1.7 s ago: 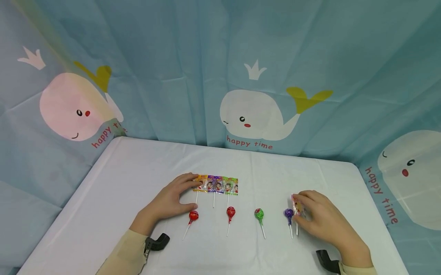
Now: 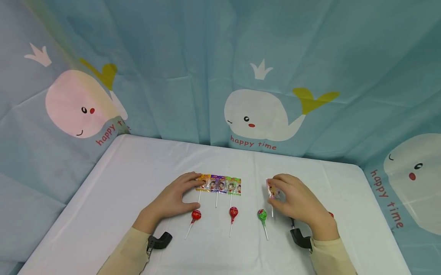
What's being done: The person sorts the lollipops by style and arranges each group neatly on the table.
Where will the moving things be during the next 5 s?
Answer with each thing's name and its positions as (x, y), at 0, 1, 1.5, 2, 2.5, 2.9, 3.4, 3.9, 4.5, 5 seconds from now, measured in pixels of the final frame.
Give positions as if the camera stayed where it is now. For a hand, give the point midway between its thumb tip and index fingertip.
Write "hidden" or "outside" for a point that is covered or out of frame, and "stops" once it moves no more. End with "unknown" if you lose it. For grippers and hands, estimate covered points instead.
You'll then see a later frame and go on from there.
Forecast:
pink flat-wrapped lollipop: (271, 191) (251, 188) (245, 189) (245, 189) (244, 190) (245, 191) stops
left hand: (197, 196) (197, 196) (198, 196) (197, 196) (197, 196) (196, 197) (187, 202) (188, 229) stops
right hand: (265, 193) (244, 189) (238, 190) (237, 191) (240, 194) (241, 196) (240, 206) (237, 218) (238, 222) (237, 223)

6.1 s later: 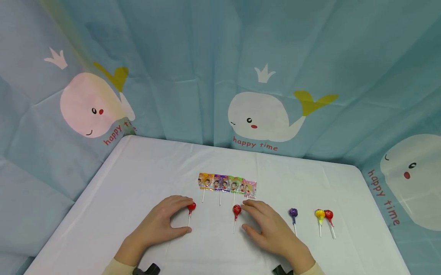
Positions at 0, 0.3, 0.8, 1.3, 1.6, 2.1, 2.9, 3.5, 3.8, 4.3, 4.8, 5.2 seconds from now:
red round lollipop: (236, 212) (236, 212) (236, 214) (235, 215) (233, 216) (230, 215) (216, 212) (206, 211) (203, 211) stops
right hand: (238, 219) (232, 222) (229, 224) (229, 224) (227, 225) (223, 224) (209, 220) (199, 219) (196, 220) stops

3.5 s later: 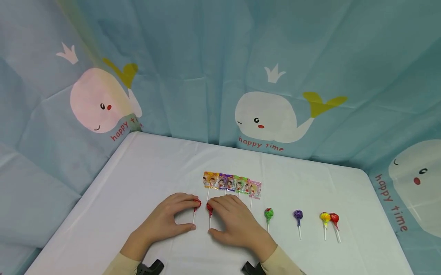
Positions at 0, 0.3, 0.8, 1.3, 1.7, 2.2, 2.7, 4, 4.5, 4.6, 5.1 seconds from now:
right hand: (203, 218) (200, 218) (199, 217) (199, 217) (200, 219) (203, 222) (218, 222) (244, 222) (254, 223) (256, 224) (260, 227)

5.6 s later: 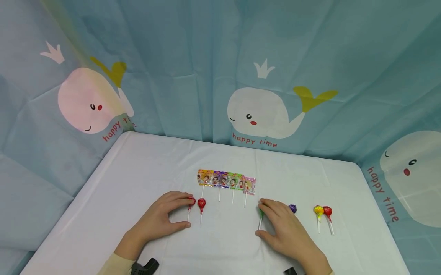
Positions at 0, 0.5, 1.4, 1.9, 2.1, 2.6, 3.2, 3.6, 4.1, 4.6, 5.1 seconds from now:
green round lollipop: (262, 213) (264, 211) (257, 206) (249, 204) (245, 203) (235, 199) (223, 199) (217, 200) (211, 204) stops
right hand: (253, 221) (256, 219) (250, 216) (242, 214) (238, 212) (228, 208) (216, 206) (210, 209) (204, 213) (203, 215) (203, 217)

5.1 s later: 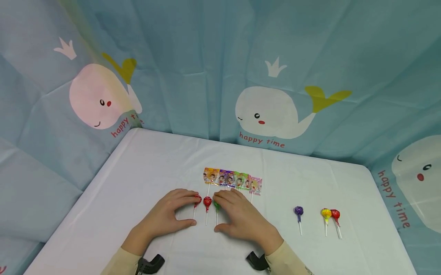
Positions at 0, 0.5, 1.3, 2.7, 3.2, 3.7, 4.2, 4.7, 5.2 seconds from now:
right hand: (209, 215) (210, 215) (222, 213) (263, 213) (275, 213) (286, 215) (291, 220) (293, 221) (294, 222)

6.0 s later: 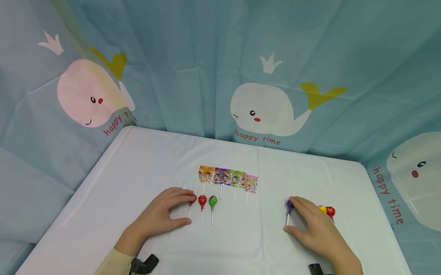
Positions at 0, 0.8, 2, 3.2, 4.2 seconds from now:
purple round lollipop: (289, 207) (278, 198) (247, 192) (226, 202) (225, 205)
right hand: (284, 216) (273, 206) (241, 200) (219, 210) (218, 212)

